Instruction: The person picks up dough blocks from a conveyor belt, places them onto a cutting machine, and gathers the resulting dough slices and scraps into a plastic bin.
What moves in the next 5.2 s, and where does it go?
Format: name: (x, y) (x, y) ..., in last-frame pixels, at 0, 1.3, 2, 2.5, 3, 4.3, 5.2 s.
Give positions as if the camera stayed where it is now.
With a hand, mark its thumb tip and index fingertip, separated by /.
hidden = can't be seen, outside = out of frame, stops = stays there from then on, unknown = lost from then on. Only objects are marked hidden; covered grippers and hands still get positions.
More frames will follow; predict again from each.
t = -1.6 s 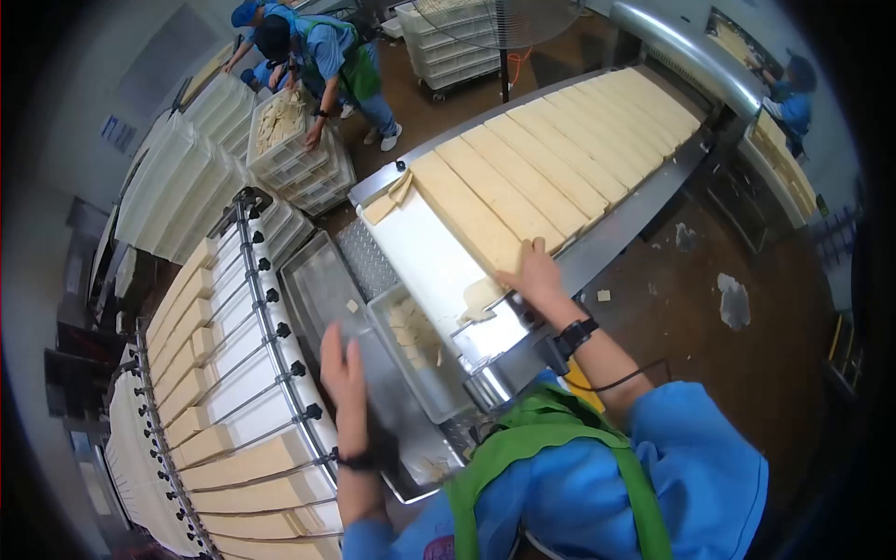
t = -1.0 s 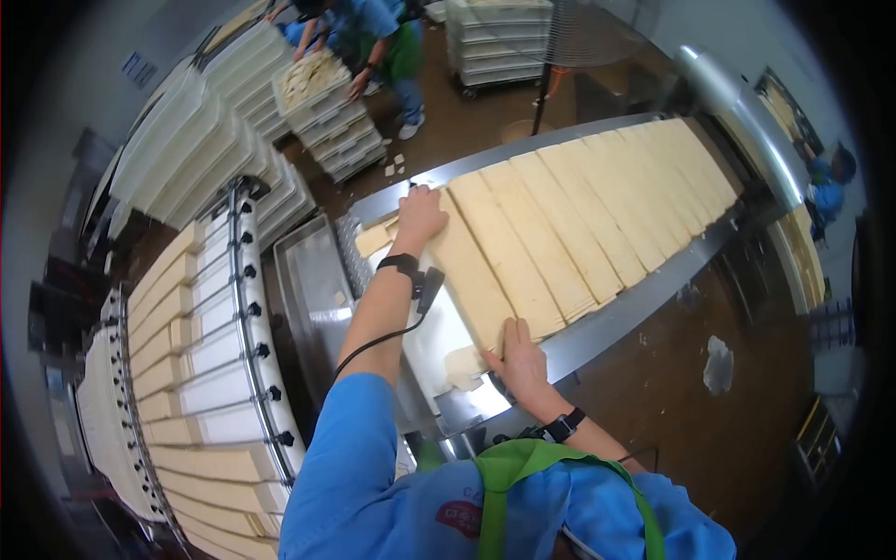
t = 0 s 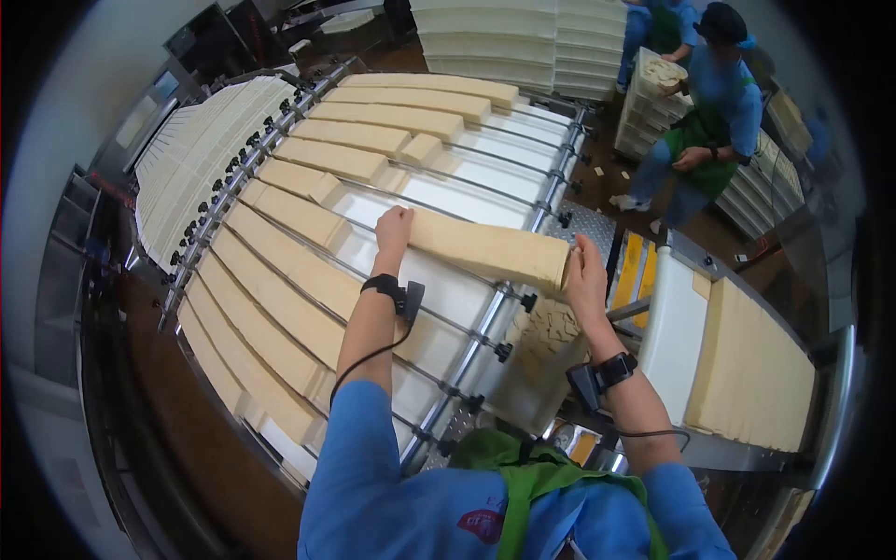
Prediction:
long dough block: (487, 252) (354, 206) stops
long dough block: (728, 357) (708, 350) (702, 350) (669, 334) (515, 294) (355, 249) (355, 249)
long dough block: (728, 361) (728, 361) (728, 361) (728, 361) (728, 361) (728, 361) (687, 350)
left hand: (409, 208)/(402, 211) (716, 299)/(718, 282) (719, 302)/(712, 278) (667, 278)/(651, 268) (427, 239)/(425, 232) (681, 323)/(686, 299) (662, 314)/(649, 292)
right hand: (576, 253)/(581, 235) (692, 409)/(711, 410) (688, 402)/(710, 402) (680, 399)/(710, 382) (603, 341)/(629, 304) (705, 417)/(723, 419) (697, 404)/(721, 375)

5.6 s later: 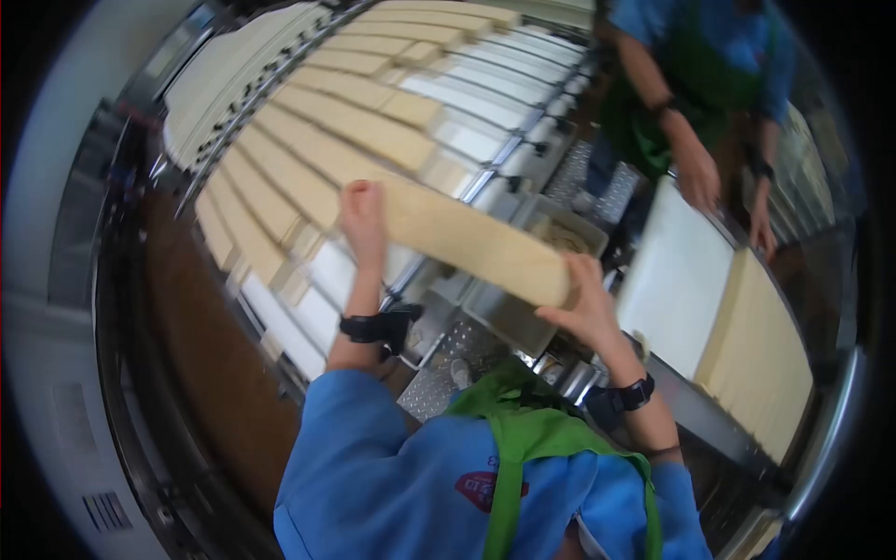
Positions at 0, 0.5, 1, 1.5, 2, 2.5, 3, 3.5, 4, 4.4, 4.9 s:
long dough block: (469, 241) (290, 329) (268, 303) (232, 278) stops
long dough block: hidden hidden hidden (746, 337) (746, 337) (741, 337) (677, 297) (370, 317) (333, 292) (333, 282) (319, 279)
small dough offcut: hidden hidden (295, 353) (478, 308) hidden hidden hidden hidden hidden hidden hidden
small dough offcut: hidden hidden hidden hidden hidden hidden hidden hidden (384, 349) (377, 340) (371, 328)
left hand: (373, 189)/(368, 189) (247, 271)/(251, 274) (232, 263)/(222, 254) (307, 211)/(303, 189) (722, 306)/(735, 286) (748, 287)/(751, 272) (648, 254)/(630, 231) (299, 245)/(307, 244) (288, 247)/(278, 241) (286, 230)/(268, 230) (310, 259)/(286, 236)
right hand: (546, 314)/(566, 258) (312, 370)/(310, 355) (303, 348)/(292, 325) (498, 313)/(499, 279) (716, 383)/(731, 393) (711, 382)/(728, 389) (688, 356)/(716, 332) (440, 361)/(442, 335) (381, 338)/(382, 314) (374, 328)/(378, 305) (368, 318)/(370, 291)

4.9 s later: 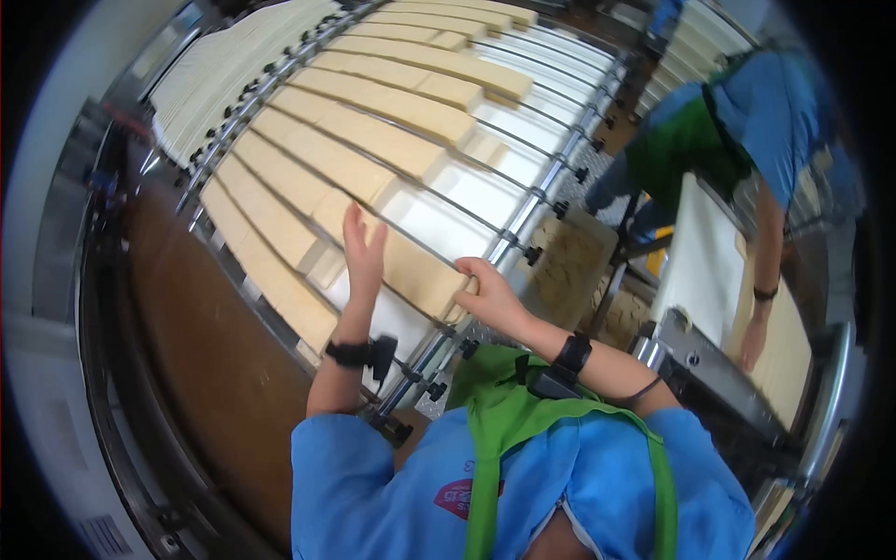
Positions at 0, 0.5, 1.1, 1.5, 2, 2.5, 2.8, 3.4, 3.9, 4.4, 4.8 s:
long dough block: (392, 255) (407, 255) (401, 255) (371, 234) (371, 234) (371, 234) (371, 234) (371, 234) (371, 234) (371, 234) hidden
long dough block: hidden (759, 314) (759, 314) (759, 314) (759, 314) (750, 308) (722, 287) (422, 317) (374, 319) (346, 305) (295, 257)
small dough offcut: (459, 304) (583, 271) hidden hidden hidden hidden hidden hidden hidden hidden hidden
small dough offcut: hidden hidden hidden hidden hidden hidden hidden hidden (444, 381) (498, 323) (665, 278)
left hand: (385, 232)/(351, 207) (457, 307)/(470, 290) (473, 296)/(465, 286) (488, 292)/(489, 276) (747, 281)/(755, 264) (752, 264)/(751, 244) (709, 251)/(697, 224) (315, 248)/(332, 244) (318, 264)/(305, 261) (438, 358)/(432, 350) (443, 354)/(427, 352)
right hand: (457, 293)/(456, 265) (592, 274)/(599, 245) (683, 335)/(684, 325) (733, 362)/(739, 357) (740, 352)/(752, 360) (737, 351)/(751, 354) (728, 340)/(747, 320) (539, 354)/(534, 334) (454, 361)/(437, 332) (517, 311)/(505, 267) (677, 296)/(680, 282)

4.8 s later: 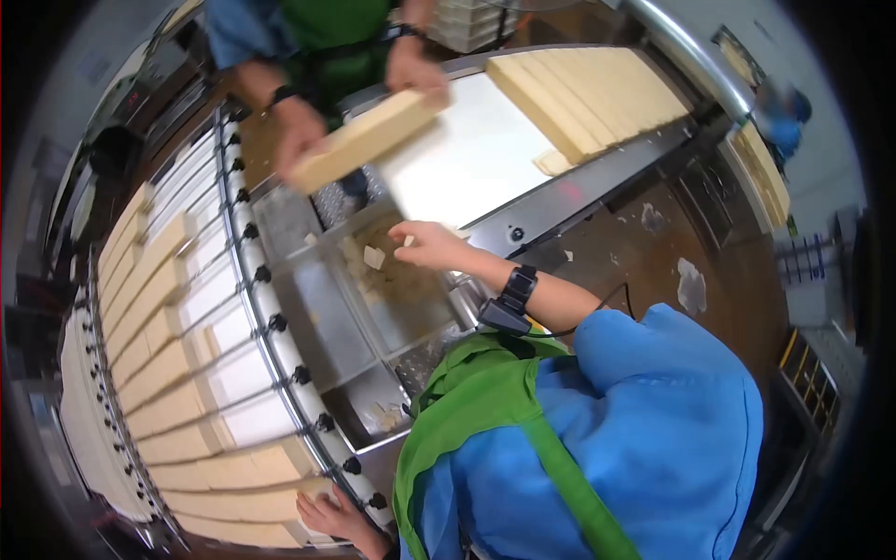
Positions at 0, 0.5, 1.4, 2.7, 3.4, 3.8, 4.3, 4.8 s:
long dough block: (543, 108) (543, 108) (543, 108) (270, 416) (224, 448) (214, 441) (213, 439) hidden
small dough offcut: hidden hidden hidden hidden (292, 414) (366, 269) hidden hidden
left hand: (331, 488)/(321, 498) (323, 481)/(304, 478) (490, 85)/(483, 70) (208, 428)/(210, 425) (263, 416)/(242, 406) (282, 416)/(274, 402) (291, 403)/(276, 405) (290, 401)/(279, 400)
right hand: (399, 254)/(394, 233) (550, 164)/(562, 147) (560, 155)/(582, 141) (319, 380)/(296, 350) (287, 399)/(265, 384) (374, 298)/(361, 272) (441, 284)/(430, 279) (444, 289)/(435, 284)

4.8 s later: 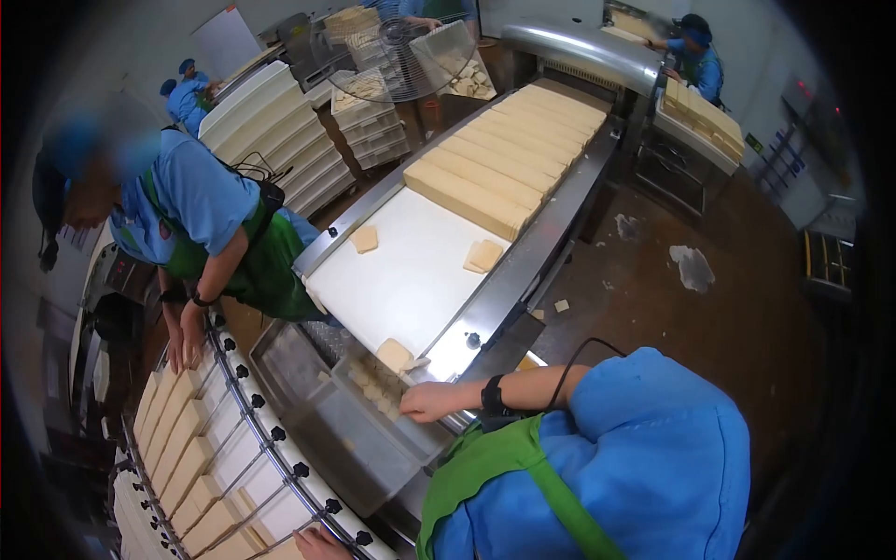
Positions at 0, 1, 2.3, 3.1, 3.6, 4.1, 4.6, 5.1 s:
long dough block: hidden (482, 183) (470, 176) (398, 254) (301, 489) (280, 523) (253, 538) (243, 550)
small dough offcut: hidden hidden hidden hidden hidden (298, 507) (328, 431) hidden
left hand: (317, 527)/(310, 528) (321, 526)/(315, 518) (430, 174)/(419, 163) (364, 276)/(343, 285) (245, 521)/(252, 521) (246, 533)/(243, 536) (296, 500)/(291, 499) (290, 492)/(287, 493)
right hand: (413, 416)/(406, 413) (424, 380)/(413, 376) (503, 223)/(517, 204) (468, 252)/(450, 221) (312, 462)/(289, 428) (294, 501)/(271, 487) (332, 428)/(317, 405) (557, 215)/(560, 205)

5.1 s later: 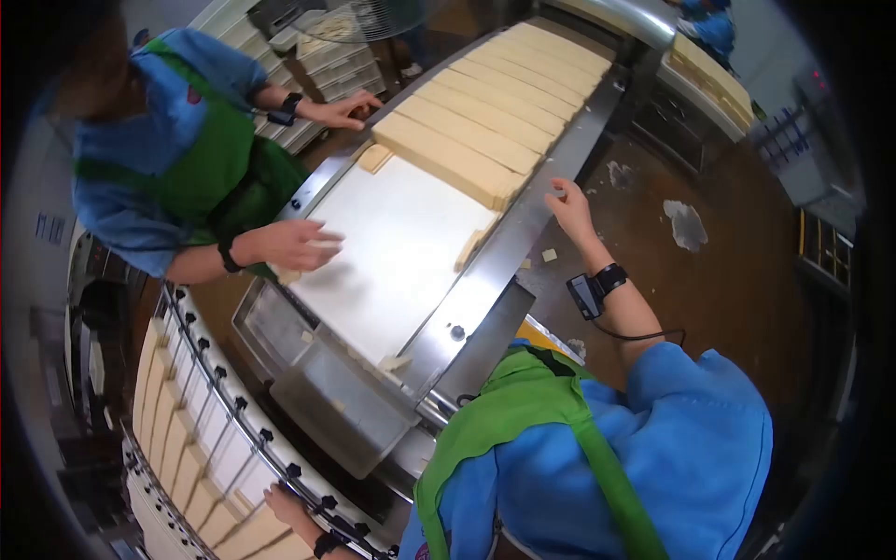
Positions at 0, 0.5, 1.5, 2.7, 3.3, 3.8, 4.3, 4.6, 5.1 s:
long dough block: (469, 134) (469, 134) (461, 137) (270, 450) (250, 491) (244, 499) (213, 485) stops
small dough offcut: hidden hidden hidden hidden (262, 460) (265, 471) (371, 397) hidden hidden
left hand: (284, 488)/(282, 488) (345, 342)/(334, 330) (415, 122)/(400, 112) (232, 482)/(234, 476) (233, 503)/(235, 508) (235, 514)/(237, 517) (302, 476)/(287, 466) (369, 397)/(357, 378) (477, 155)/(468, 137)
right hand: (545, 197)/(550, 183) (521, 170)/(530, 156) (504, 175)/(520, 157) (298, 407)/(268, 372) (261, 464)/(236, 443) (267, 471)/(244, 459) (371, 387)/(360, 359) (515, 221)/(511, 209) (524, 149)/(539, 130)

